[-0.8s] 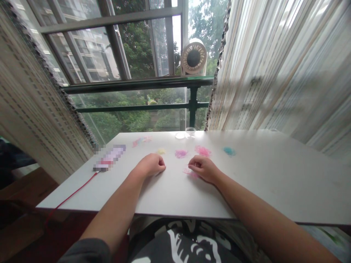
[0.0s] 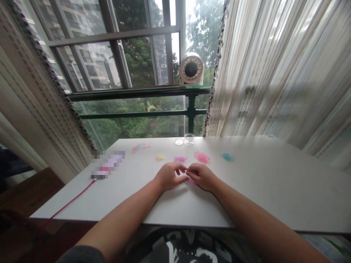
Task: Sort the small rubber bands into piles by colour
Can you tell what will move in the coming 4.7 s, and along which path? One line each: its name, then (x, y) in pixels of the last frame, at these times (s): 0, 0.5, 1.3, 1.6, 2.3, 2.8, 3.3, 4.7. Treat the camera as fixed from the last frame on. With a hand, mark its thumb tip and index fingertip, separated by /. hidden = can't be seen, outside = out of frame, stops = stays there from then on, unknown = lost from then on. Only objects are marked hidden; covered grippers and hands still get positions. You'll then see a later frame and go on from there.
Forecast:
small tangle of rubber bands: (187, 172) (185, 172) (186, 172) (186, 174) (187, 175) (187, 175) (187, 174) (194, 165)
left hand: (187, 177)/(186, 173) (181, 173)/(182, 174) (182, 174)/(182, 176) (182, 175)/(182, 177) (183, 177)/(184, 177) (184, 177)/(184, 177) (183, 175)/(182, 176) (176, 160)/(177, 160)
right hand: (188, 174)/(188, 176) (189, 173)/(189, 177) (189, 175)/(188, 175) (189, 174)/(189, 176) (190, 175)/(190, 177) (189, 175)/(189, 177) (190, 173)/(190, 174) (195, 166)/(194, 168)

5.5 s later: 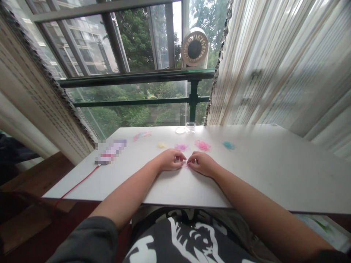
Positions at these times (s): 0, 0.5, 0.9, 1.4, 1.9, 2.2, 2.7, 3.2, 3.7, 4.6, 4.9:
right hand: (190, 165)/(188, 165) (191, 163)/(189, 165) (189, 163)/(189, 164) (188, 163)/(189, 163) (191, 160)/(190, 162) (191, 160)/(191, 162) (192, 158)/(191, 160) (190, 161)/(190, 162) (194, 158)/(193, 159) stops

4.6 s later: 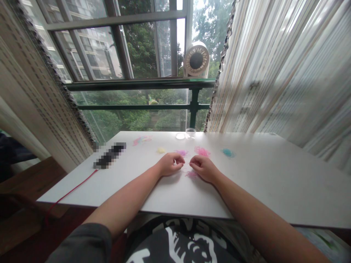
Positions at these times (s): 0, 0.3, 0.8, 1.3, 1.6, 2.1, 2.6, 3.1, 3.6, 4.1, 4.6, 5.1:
small tangle of rubber bands: (188, 163) (189, 163) (187, 164) (193, 160) (212, 152) (208, 153) (215, 146) (202, 154) hidden hidden hidden hidden
left hand: (182, 165)/(184, 164) (184, 166)/(185, 164) (185, 166)/(185, 166) (183, 165)/(183, 166) (183, 164)/(183, 166) (183, 164)/(182, 166) (182, 163)/(182, 165) (176, 155)/(177, 158) (177, 168)/(177, 166) (177, 167)/(177, 165) (178, 168)/(179, 167) (120, 146)/(121, 145)
right hand: (191, 165)/(190, 166) (191, 165)/(191, 167) (191, 166)/(190, 167) (196, 160)/(195, 162) (213, 152)/(211, 154) (210, 153)/(208, 154) (218, 148)/(214, 148) (203, 154)/(202, 157) (189, 168)/(184, 168) (188, 169)/(184, 169) (188, 169)/(186, 171) (191, 167)/(192, 170)

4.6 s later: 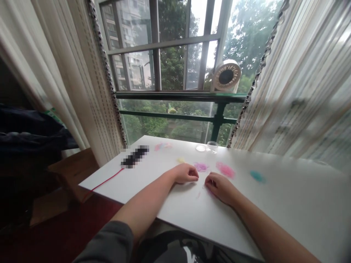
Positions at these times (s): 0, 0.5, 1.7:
left hand: (198, 181)/(198, 180) (145, 148)/(146, 147) (133, 154)/(133, 154)

